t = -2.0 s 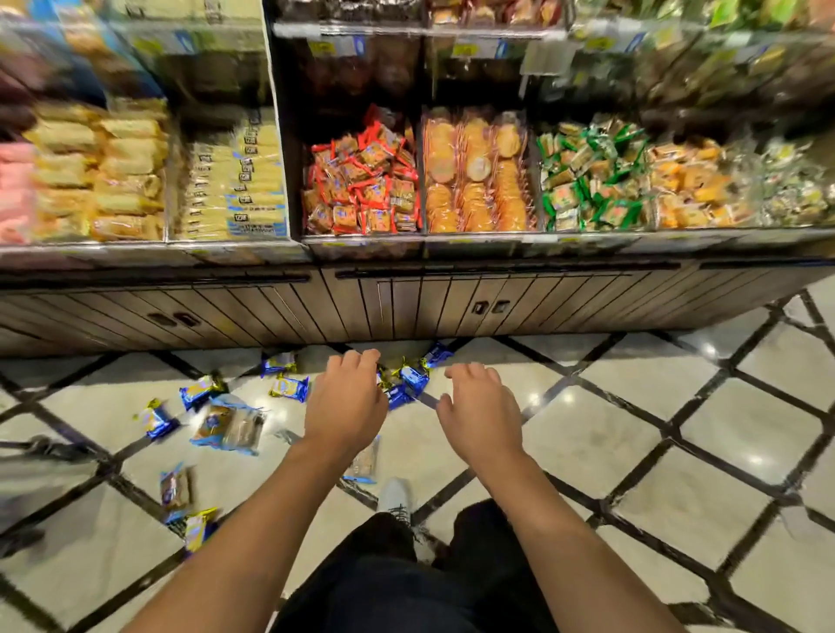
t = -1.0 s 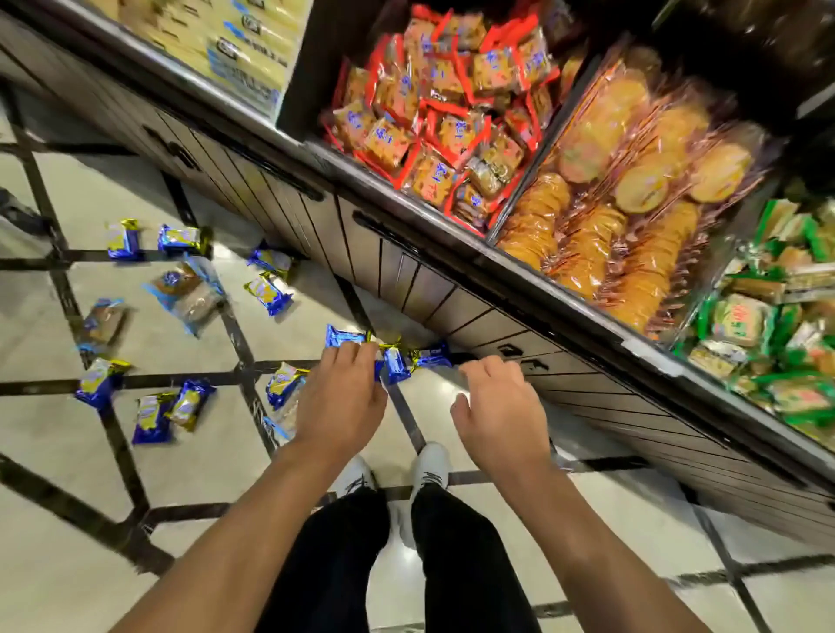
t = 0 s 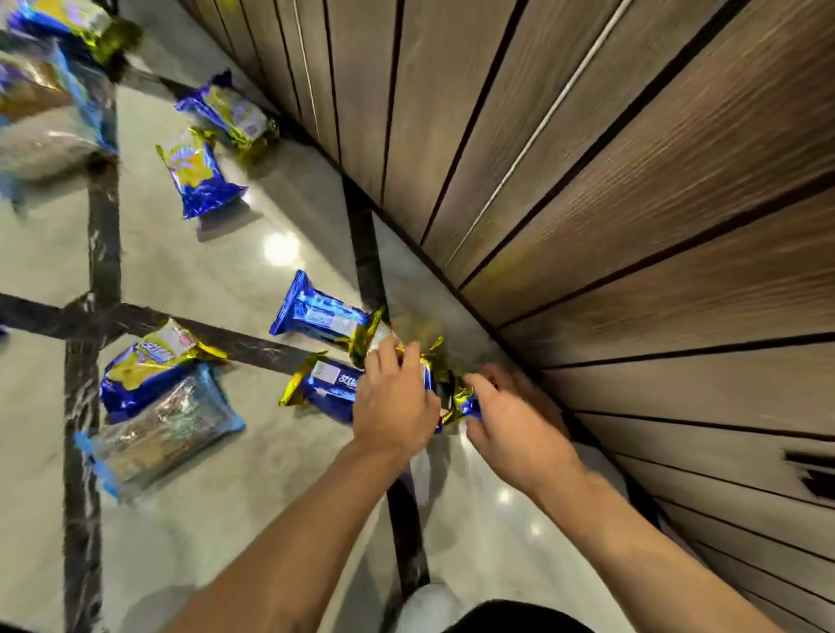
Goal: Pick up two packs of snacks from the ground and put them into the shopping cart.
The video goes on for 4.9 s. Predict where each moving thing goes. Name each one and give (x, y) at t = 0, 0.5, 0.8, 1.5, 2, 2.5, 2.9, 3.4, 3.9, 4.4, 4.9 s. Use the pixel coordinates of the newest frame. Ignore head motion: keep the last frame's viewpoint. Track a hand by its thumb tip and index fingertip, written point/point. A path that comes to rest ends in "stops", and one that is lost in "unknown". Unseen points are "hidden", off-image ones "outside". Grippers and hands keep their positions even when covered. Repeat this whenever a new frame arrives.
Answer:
blue and gold snack pack: (465, 402) (466, 403) (469, 390) (577, 358) hidden hidden hidden hidden hidden hidden hidden
left hand: (430, 386)/(414, 341) (443, 391)/(427, 355) (436, 388)/(429, 355) (391, 366)/(424, 118) unknown
right hand: (470, 413)/(464, 377) (479, 413)/(457, 366) (472, 409)/(449, 368) (609, 451)/(574, 270) unknown

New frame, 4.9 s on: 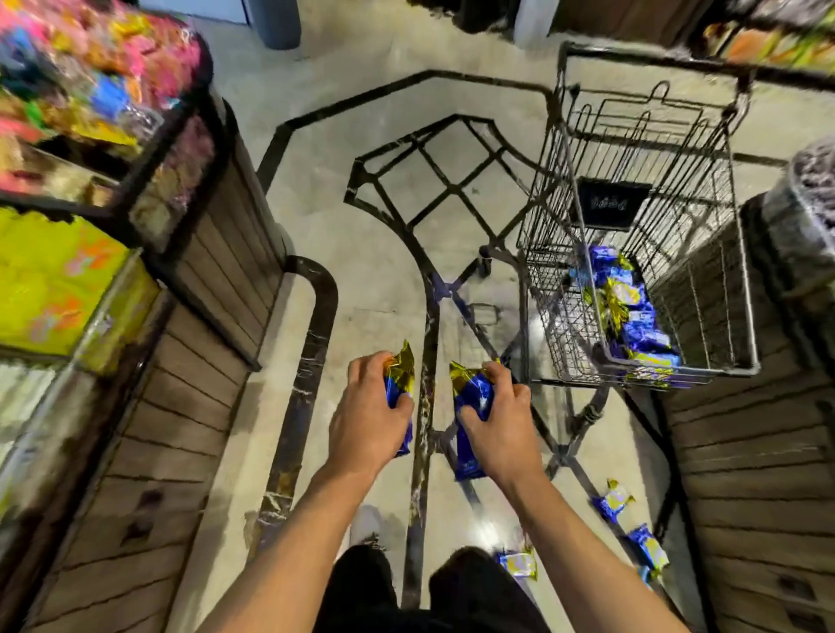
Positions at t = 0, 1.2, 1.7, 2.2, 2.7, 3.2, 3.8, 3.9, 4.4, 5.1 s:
blue and gold snack pack: (398, 394) (522, 142) (582, 116) (642, 133) (681, 151) (640, 207) (607, 245) stops
blue and gold snack pack: (471, 409) (551, 172) (594, 151) (651, 165) (693, 176) (651, 222) (616, 256) stops
left hand: (408, 381)/(392, 340) (529, 129)/(535, 108) (589, 105)/(603, 88) (651, 125)/(666, 110) (689, 145)/(706, 134) (644, 200)/(659, 194) (612, 242)/(629, 232) (611, 243)/(627, 232) (617, 224)/(633, 224) (704, 231)/(730, 244)
right hand: (466, 400)/(486, 355) (552, 159)/(578, 147) (597, 139)/(629, 136) (657, 153)/(687, 154) (700, 165)/(732, 168) (657, 211)/(682, 222) (623, 249)/(649, 261) (621, 248)/(649, 261) (628, 233)/(649, 248) (725, 241)/(738, 253)

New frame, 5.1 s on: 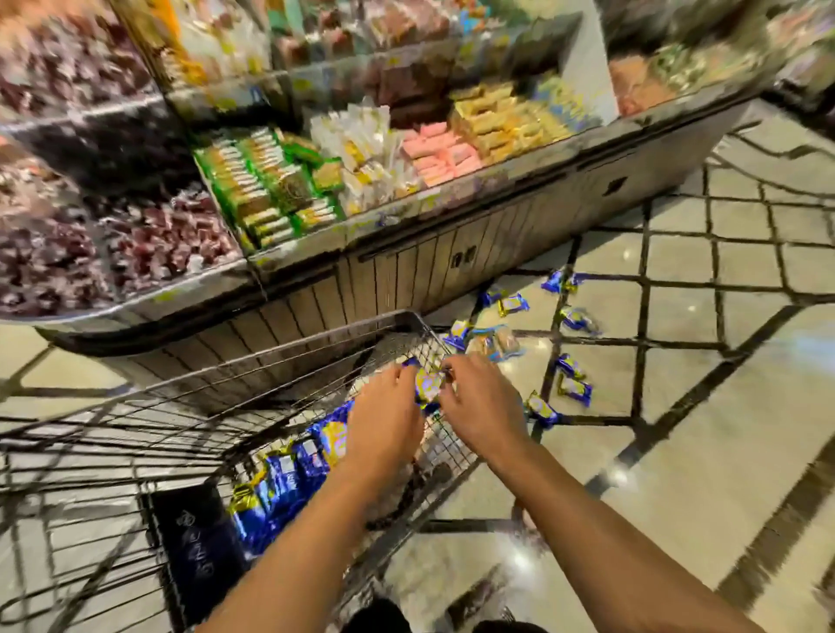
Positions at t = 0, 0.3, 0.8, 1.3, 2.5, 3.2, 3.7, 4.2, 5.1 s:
left hand: (413, 405)/(415, 372) (527, 409)/(523, 377) (690, 400)/(682, 363) (729, 343)/(721, 318) (820, 213)/(799, 196) (731, 164)/(710, 151) (710, 158)/(686, 152) (708, 147)/(689, 148) (701, 153)/(692, 161)
right hand: (445, 381)/(446, 363) (575, 394)/(574, 372) (764, 412)/(756, 390) (809, 345)/(802, 332) outside (773, 151)/(756, 146) (728, 137)/(710, 134) (714, 119)/(700, 120) (688, 155)/(677, 158)

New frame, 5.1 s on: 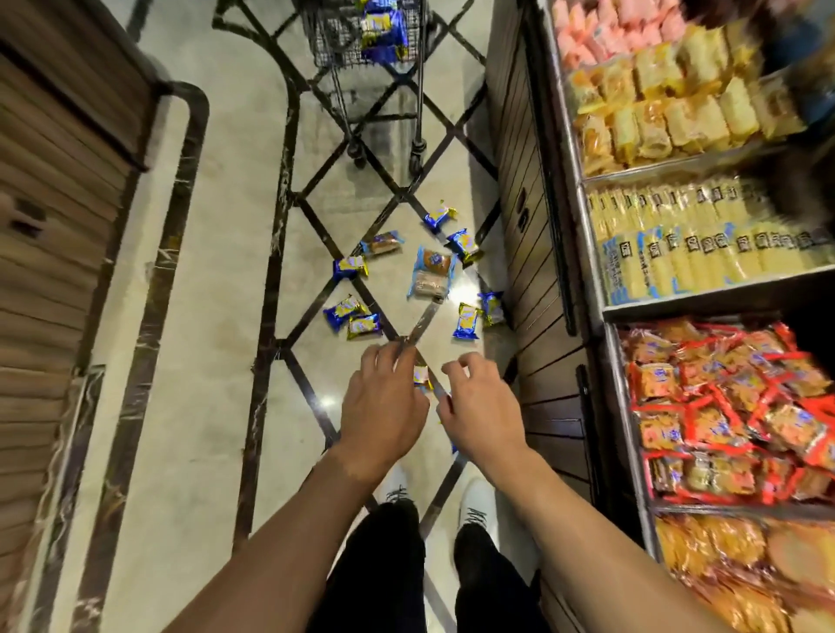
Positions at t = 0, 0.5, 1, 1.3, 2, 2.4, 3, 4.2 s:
blue and gold snack pack: (454, 428) (454, 428) (454, 428) (454, 428) (453, 425) (446, 411) (404, 379) (59, 402)
blue and gold snack pack: (464, 398) (464, 398) (464, 398) (464, 398) (464, 399) (464, 395) (441, 367) (128, 362)
left hand: (417, 387)/(410, 346) (416, 417)/(411, 386) (447, 418)/(442, 399) (458, 420)/(449, 403) (462, 429)/(449, 409) (454, 420)/(444, 398) (417, 391)/(399, 359) (97, 392)/(28, 355)
right hand: (442, 400)/(449, 377) (438, 409)/(440, 390) (461, 404)/(464, 388) (463, 402)/(468, 384) (463, 408)/(462, 384) (465, 404)/(462, 382) (440, 381)/(435, 347) (133, 379)/(117, 308)

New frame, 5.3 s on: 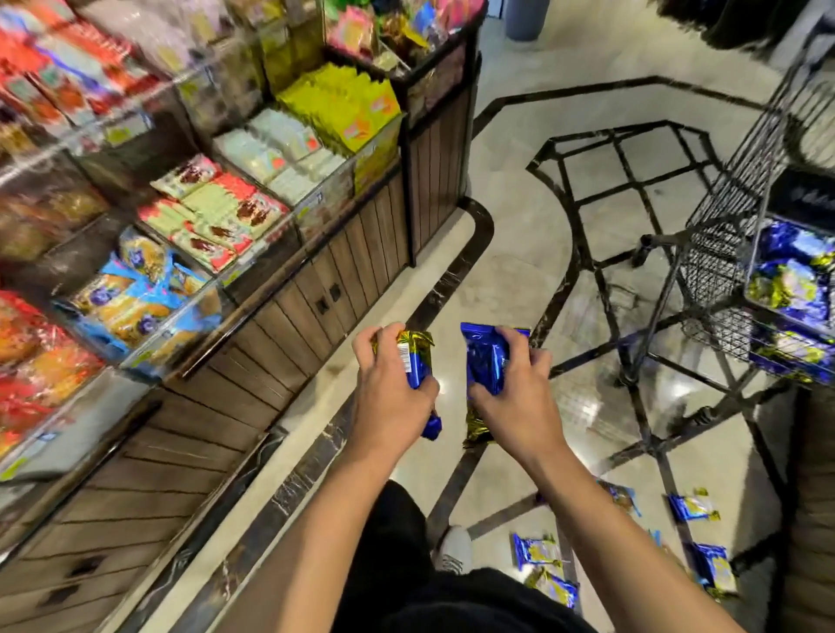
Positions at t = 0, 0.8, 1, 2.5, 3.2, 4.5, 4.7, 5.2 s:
blue and gold snack pack: (416, 372) (523, 140) (556, 124) outside outside (807, 241) stops
blue and gold snack pack: (489, 372) (559, 160) (593, 144) outside outside (820, 266) (813, 262) (813, 262)
left hand: (433, 378)/(409, 325) (531, 140)/(536, 104) (565, 124)/(574, 91) outside outside (825, 235)/outside outside outside
right hand: (474, 383)/(499, 326) (544, 162)/(581, 127) (582, 144)/(619, 116) outside outside (825, 252)/outside outside outside

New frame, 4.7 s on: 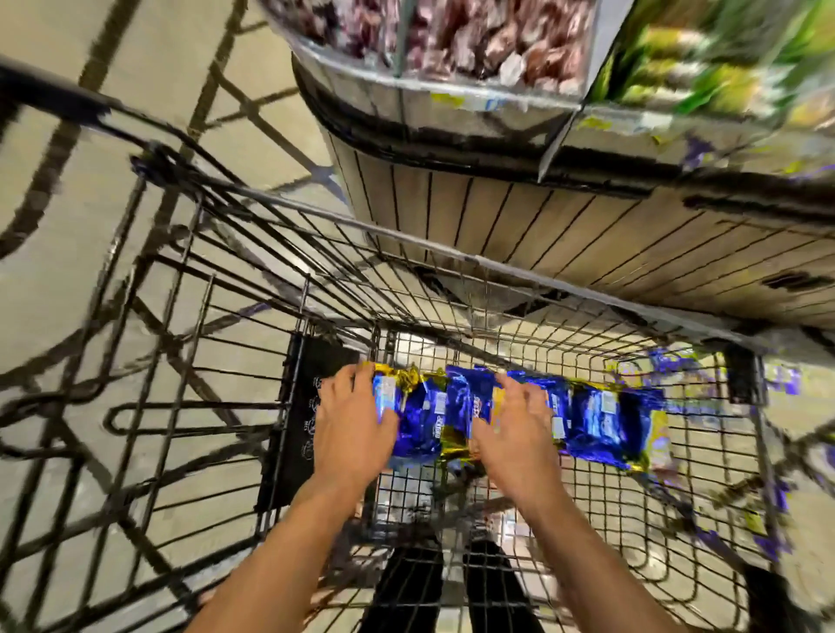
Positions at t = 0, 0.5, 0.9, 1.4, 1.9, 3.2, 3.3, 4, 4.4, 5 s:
left hand: (389, 410)/(369, 363) (622, 457)/(609, 360) outside outside outside outside outside outside outside outside
right hand: (476, 417)/(503, 372) (728, 509)/(760, 426) outside unknown

